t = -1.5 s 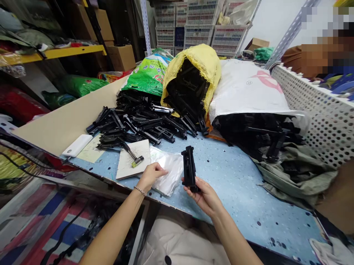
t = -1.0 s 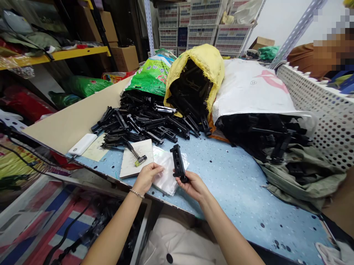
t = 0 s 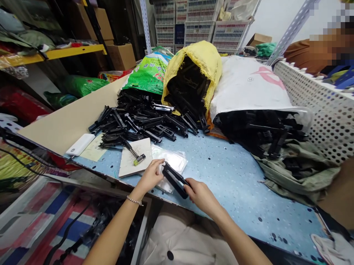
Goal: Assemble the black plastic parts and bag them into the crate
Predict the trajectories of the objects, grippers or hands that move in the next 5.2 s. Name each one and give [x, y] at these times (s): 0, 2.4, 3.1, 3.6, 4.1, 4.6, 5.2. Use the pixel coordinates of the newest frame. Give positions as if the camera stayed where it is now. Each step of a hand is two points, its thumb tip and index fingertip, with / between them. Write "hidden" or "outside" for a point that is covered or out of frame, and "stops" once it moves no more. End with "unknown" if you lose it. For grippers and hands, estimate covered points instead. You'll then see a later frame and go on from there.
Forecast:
black plastic hinged part: hidden [184, 122] [226, 157] [229, 155] [255, 183] stops
black plastic hinged part: hidden hidden hidden hidden hidden [228, 160] [218, 166]
left hand: [159, 175]/[164, 161] [162, 186]/[166, 186] [211, 162]/[213, 162] [217, 164]/[208, 157] [219, 181]/[219, 169] [220, 161]/[221, 162] [214, 164]/[207, 158]
right hand: [187, 186]/[186, 191] [188, 135]/[184, 138] [220, 152]/[215, 155] [225, 170]/[222, 176] [251, 150]/[257, 150] [231, 163]/[225, 160] [209, 184]/[208, 186]

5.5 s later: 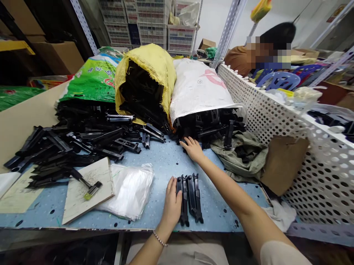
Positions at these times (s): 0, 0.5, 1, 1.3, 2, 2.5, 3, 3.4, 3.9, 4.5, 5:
black plastic hinged part: [183, 199] [190, 205] stops
black plastic hinged part: hidden [168, 186] [162, 186] [169, 198] [176, 221] stops
black plastic hinged part: hidden hidden hidden hidden [172, 190] [163, 186] [164, 198] [169, 189] [162, 200] [168, 189] [173, 194]
left hand: [182, 192]/[178, 181] [172, 170]/[173, 171] [164, 168]/[168, 172] [168, 181]/[162, 174] [176, 175]/[175, 166] [166, 171]/[161, 164] [168, 176]/[170, 175] [176, 187]/[167, 169] [169, 176]/[171, 173] [172, 197]/[174, 198] [177, 202]/[178, 181]
right hand: [188, 147]/[180, 144] [186, 181]/[177, 170] [172, 205]/[172, 197] [184, 167]/[183, 168] [181, 175]/[180, 172] [173, 204]/[175, 204] [177, 183]/[174, 178] [179, 173]/[175, 172] [176, 181]/[180, 177] [182, 174]/[189, 171] [187, 176]/[191, 177]

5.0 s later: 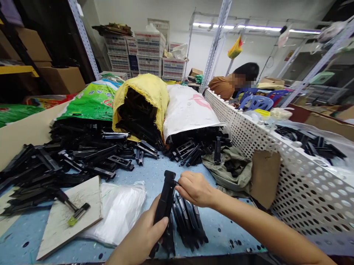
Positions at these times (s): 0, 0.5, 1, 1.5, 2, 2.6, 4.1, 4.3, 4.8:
black plastic hinged part: [164, 206] [154, 200] [160, 222] [158, 217] [148, 215] stops
black plastic hinged part: hidden hidden hidden [192, 155] [174, 171] [156, 203] [159, 209] [160, 205] [133, 200]
clear plastic bag: hidden hidden hidden hidden hidden hidden [118, 208] [118, 208] [111, 217]
left hand: [168, 217]/[170, 196] [159, 179]/[152, 162] [156, 209]/[172, 216] [159, 222]/[155, 201] [168, 198]/[168, 185] [164, 190]/[166, 180] [144, 211]/[143, 197] [130, 217]/[130, 218] [125, 218]/[119, 223]
right hand: [178, 189]/[182, 190] [161, 213]/[163, 228] [165, 188]/[170, 198] [191, 160]/[194, 160] [183, 163]/[186, 169] [166, 185]/[165, 179] [161, 227]/[160, 214] [162, 215]/[160, 210] [136, 215]/[131, 213]

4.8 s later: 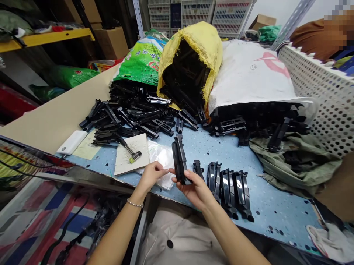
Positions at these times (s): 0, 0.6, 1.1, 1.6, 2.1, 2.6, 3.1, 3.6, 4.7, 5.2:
black plastic hinged part: [213, 180] [213, 180] [213, 180] [213, 180] [213, 180] [213, 180] [213, 180] [213, 180] [213, 180] [205, 182]
black plastic hinged part: [198, 172] [198, 172] [198, 172] [198, 172] [198, 172] [198, 182] [192, 173] [179, 164] [155, 190] [109, 226]
black plastic hinged part: [180, 159] [184, 162] [177, 177] [174, 181] [172, 179] [114, 229] hidden hidden hidden hidden
clear plastic bag: [163, 166] [163, 163] [165, 164] [166, 176] [168, 178] [113, 230] hidden hidden hidden hidden
clear plastic bag: hidden hidden hidden hidden hidden [163, 165] [163, 165] [162, 167] [157, 192] [112, 225]
left hand: [169, 171]/[163, 173] [156, 169]/[164, 168] [155, 176]/[163, 159] [163, 199]/[176, 183] [161, 206]/[178, 188] [106, 240]/[113, 240] [171, 176]/[171, 175] [167, 166]/[164, 170] [152, 211]/[161, 201] [104, 237]/[102, 235]
right hand: [183, 171]/[177, 169] [185, 177]/[179, 175] [188, 182]/[174, 192] [186, 185]/[173, 198] [177, 190]/[171, 201] [202, 192]/[206, 191] [199, 182]/[199, 185] [184, 169]/[183, 169] [171, 213]/[158, 199] [215, 169]/[202, 168]

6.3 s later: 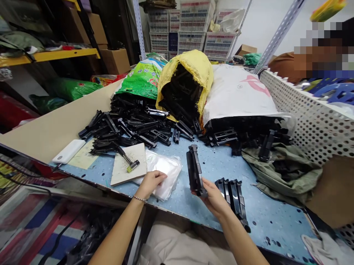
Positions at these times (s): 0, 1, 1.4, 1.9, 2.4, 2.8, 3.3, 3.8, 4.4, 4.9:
black plastic hinged part: [224, 193] [224, 193] [224, 193] [235, 207] [211, 183] [208, 175] [182, 167] [187, 172] [175, 167] [174, 169]
black plastic hinged part: [195, 171] [184, 178] [174, 181] hidden hidden hidden hidden hidden hidden hidden
clear plastic bag: [165, 174] [164, 176] [173, 177] hidden hidden hidden hidden hidden hidden hidden
left hand: [167, 177]/[165, 180] [155, 179]/[164, 171] [171, 207]/[187, 192] unknown
right hand: [198, 181]/[193, 181] [181, 189]/[175, 193] [175, 192]/[174, 197] [221, 190]/[214, 188] [215, 184]/[212, 182] [206, 185]/[202, 183] [181, 176]/[177, 177] [187, 180]/[183, 180] [175, 174]/[172, 175] [174, 177]/[171, 178]

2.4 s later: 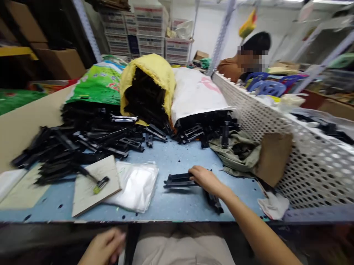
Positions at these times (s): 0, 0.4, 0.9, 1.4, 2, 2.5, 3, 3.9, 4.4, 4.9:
black plastic hinged part: [181, 180] [175, 175] [145, 174] [153, 178] [139, 176] [137, 179] [149, 188] [155, 193] hidden hidden
clear plastic bag: [136, 185] [140, 183] [138, 185] [140, 185] [136, 188] [135, 185] [138, 186] [151, 188] hidden hidden
right hand: [190, 179]/[188, 178] [181, 183]/[178, 182] [155, 182]/[152, 183] [163, 184]/[159, 184] [149, 181]/[147, 183] [149, 185]/[147, 186] [158, 195]/[154, 198] [155, 198]/[155, 201] [190, 223]/[191, 205] [211, 183]/[200, 183]

